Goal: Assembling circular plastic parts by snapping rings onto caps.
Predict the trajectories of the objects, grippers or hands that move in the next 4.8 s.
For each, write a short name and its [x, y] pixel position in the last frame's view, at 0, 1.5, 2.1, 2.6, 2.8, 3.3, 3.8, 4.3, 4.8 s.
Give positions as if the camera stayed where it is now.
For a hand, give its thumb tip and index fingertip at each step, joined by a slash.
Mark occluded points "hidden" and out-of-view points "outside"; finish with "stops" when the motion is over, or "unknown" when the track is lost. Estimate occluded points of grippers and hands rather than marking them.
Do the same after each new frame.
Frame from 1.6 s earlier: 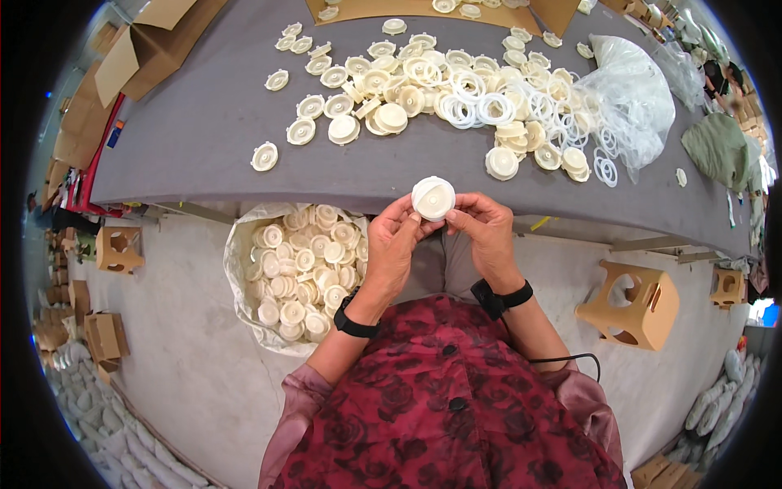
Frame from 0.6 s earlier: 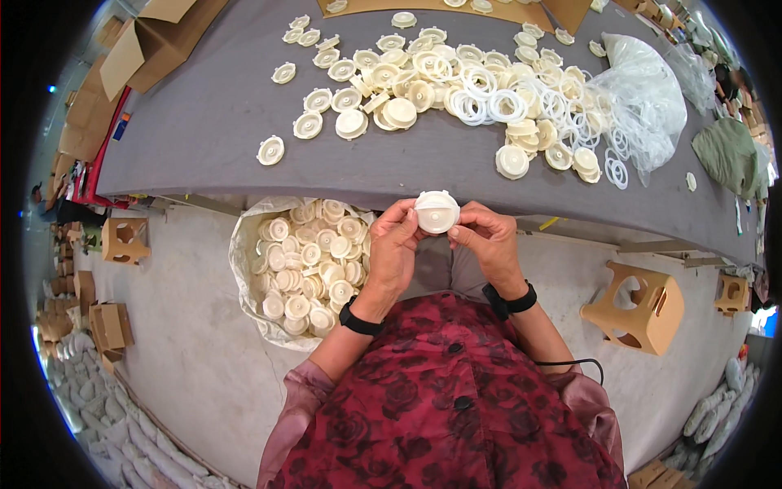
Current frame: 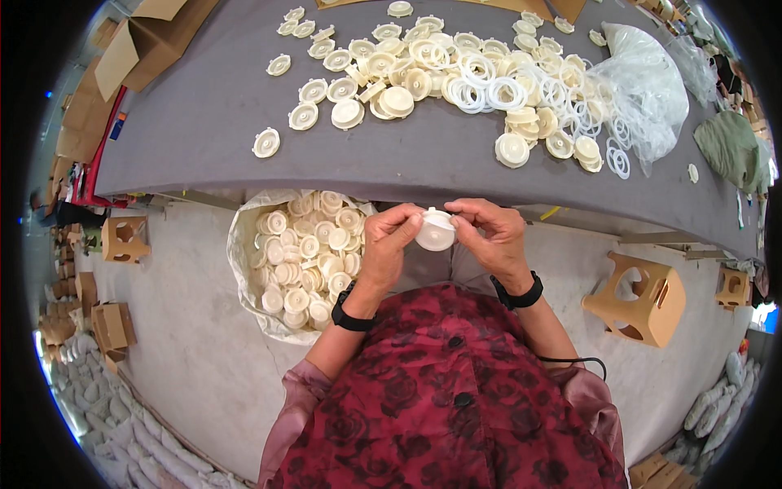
cream plastic cap: [435, 229] [447, 231] [435, 237] [434, 243] [446, 222] [442, 244] [448, 232] [443, 232] [437, 245]
translucent white ring: [436, 227] [447, 230] [435, 236] [434, 241] [446, 222] [442, 243] [448, 232] [443, 232] [437, 244]
left hand: [414, 215]/[426, 212] [435, 231]/[440, 218] [421, 235]/[426, 223] [430, 230]/[430, 210] [436, 238]/[435, 217] [428, 243]/[437, 229] [435, 235]/[435, 216] [428, 237]/[425, 222] [428, 244]/[435, 236]
right hand: [456, 224]/[450, 203] [463, 220]/[458, 220] [459, 232]/[452, 221] [452, 234]/[445, 227] [465, 218]/[456, 213] [461, 230]/[454, 221] [466, 215]/[457, 206] [465, 225]/[460, 211] [452, 235]/[452, 223]

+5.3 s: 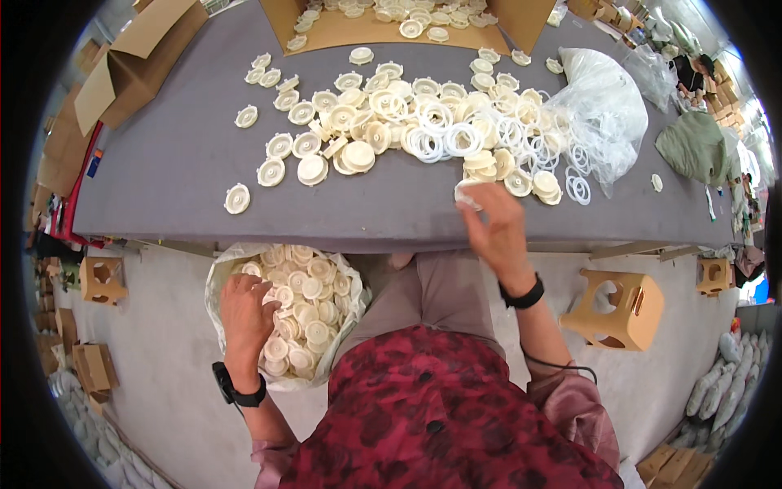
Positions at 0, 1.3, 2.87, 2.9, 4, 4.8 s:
cream plastic cap: [358, 155] [358, 155] [358, 194] [358, 193] [396, 190] [396, 202]
translucent white ring: hidden [468, 138] [422, 180] [422, 180] [396, 193] [396, 204]
left hand: [276, 303]/[273, 290] [428, 169]/[431, 156] [370, 215]/[350, 178] [371, 214]/[350, 177] [390, 202]/[385, 177] [374, 202]/[376, 188]
right hand: [459, 209]/[460, 195] [485, 141]/[480, 139] [440, 177]/[435, 173] [440, 177]/[436, 173] [419, 220]/[409, 202] [423, 215]/[419, 206]

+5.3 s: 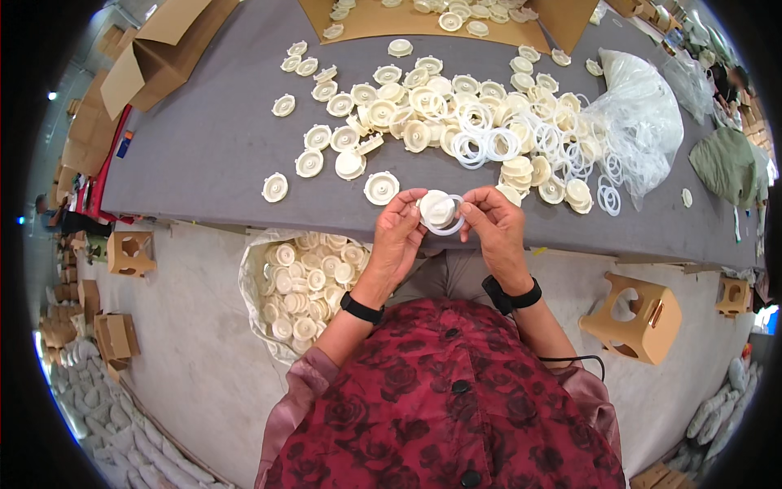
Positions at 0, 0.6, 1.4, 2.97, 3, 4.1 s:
cream plastic cap: [436, 208] [441, 217] [434, 209] [439, 225] [439, 225] [452, 241]
translucent white ring: [445, 215] [441, 218] [434, 208] [439, 227] [439, 227] [451, 241]
left hand: [417, 204]/[423, 193] [428, 217]/[428, 201] [417, 211]/[418, 196] [417, 210]/[428, 201] [417, 211]/[429, 203] [442, 250]/[444, 221]
right hand: [465, 203]/[463, 203] [457, 210]/[458, 212] [449, 238]/[446, 224] [460, 226]/[456, 220] stops

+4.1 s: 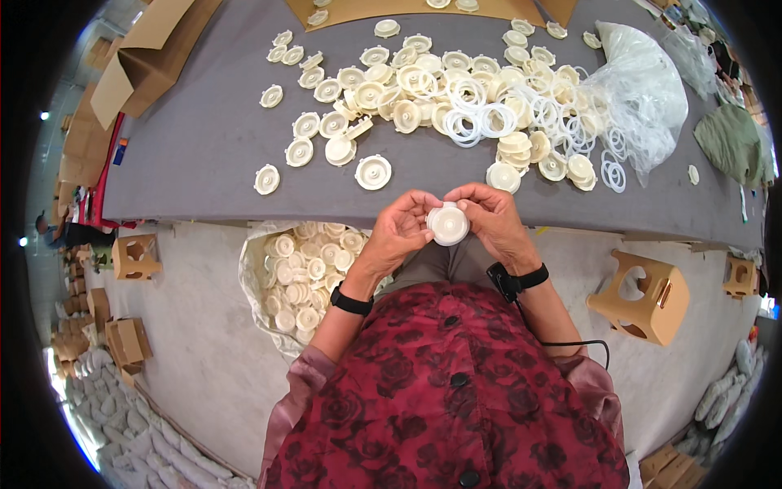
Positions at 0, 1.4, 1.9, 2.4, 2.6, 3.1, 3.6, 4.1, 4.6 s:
left hand: [437, 233]/[438, 203] [428, 221]/[431, 204] [420, 223]/[426, 208] [429, 219]/[433, 203] [431, 216]/[431, 196] [424, 232]/[432, 221] [428, 218]/[427, 193] [424, 229]/[432, 223] [430, 221]/[435, 210]
right hand: [458, 204]/[447, 200] [453, 221]/[444, 209] [460, 216]/[454, 210] [451, 222]/[443, 205] [462, 209]/[454, 195] [456, 222]/[449, 210] [459, 217]/[453, 209] [455, 225]/[448, 210] [460, 216]/[452, 206]

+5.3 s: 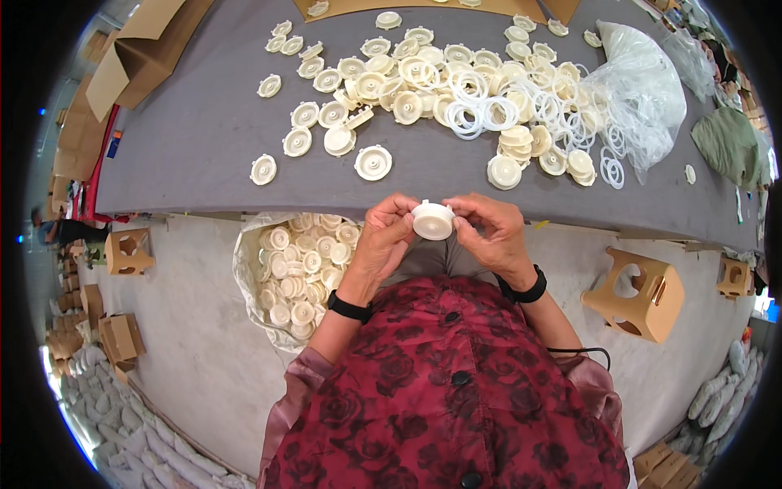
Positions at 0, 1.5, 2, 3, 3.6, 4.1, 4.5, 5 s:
cream plastic cap: [373, 163] [373, 161] [412, 172] [418, 195] [420, 190] [408, 186] [400, 187] [414, 186]
translucent white ring: hidden [464, 121] [468, 124] [423, 195] [426, 190] [427, 187] [430, 186] [419, 187]
left hand: [410, 216]/[416, 208] [373, 167]/[369, 166] [405, 176]/[410, 171] [398, 186]/[413, 181] [427, 186]/[430, 187] [407, 187]/[408, 189] [401, 189]/[402, 189] [404, 191]/[409, 184]
right hand: [458, 222]/[447, 202] [465, 133]/[464, 120] [484, 118]/[480, 120] [437, 180]/[436, 184] [441, 178]/[435, 181] [445, 179]/[440, 178] [447, 175]/[445, 179] [435, 176]/[435, 179]

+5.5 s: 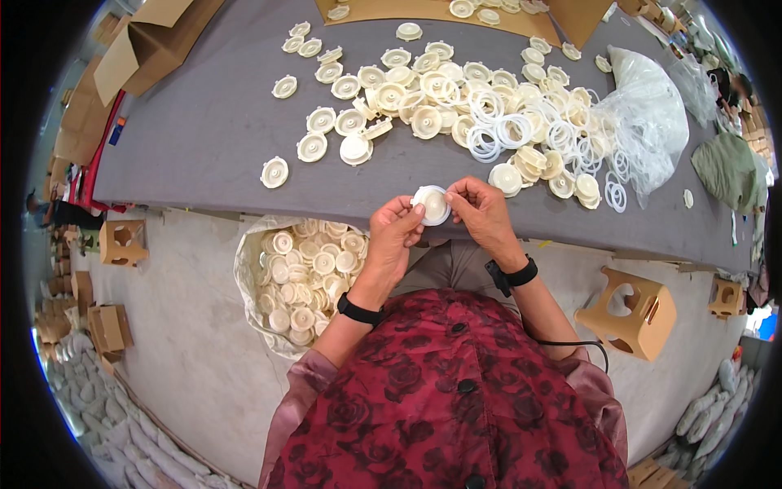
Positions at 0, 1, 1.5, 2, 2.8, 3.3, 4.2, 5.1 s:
cream plastic cap: [428, 204] [432, 206] [435, 221] [435, 222] [435, 216] [434, 234] [436, 233] [442, 220]
translucent white ring: [434, 207] [432, 210] [435, 221] [435, 222] [435, 216] [434, 232] [436, 231] [442, 220]
left hand: [419, 205]/[421, 202] [414, 203]/[417, 207] [416, 210]/[419, 215] [426, 212]/[435, 210] [414, 216]/[424, 209] [432, 218]/[432, 225] [430, 223]/[434, 227] [434, 224]/[438, 210]
right hand: [447, 195]/[447, 198] [453, 205]/[454, 202] [457, 210]/[451, 204] [455, 216]/[448, 210] [460, 216]/[455, 198] [451, 222]/[443, 213] [454, 224]/[448, 216] [458, 212]/[450, 208]

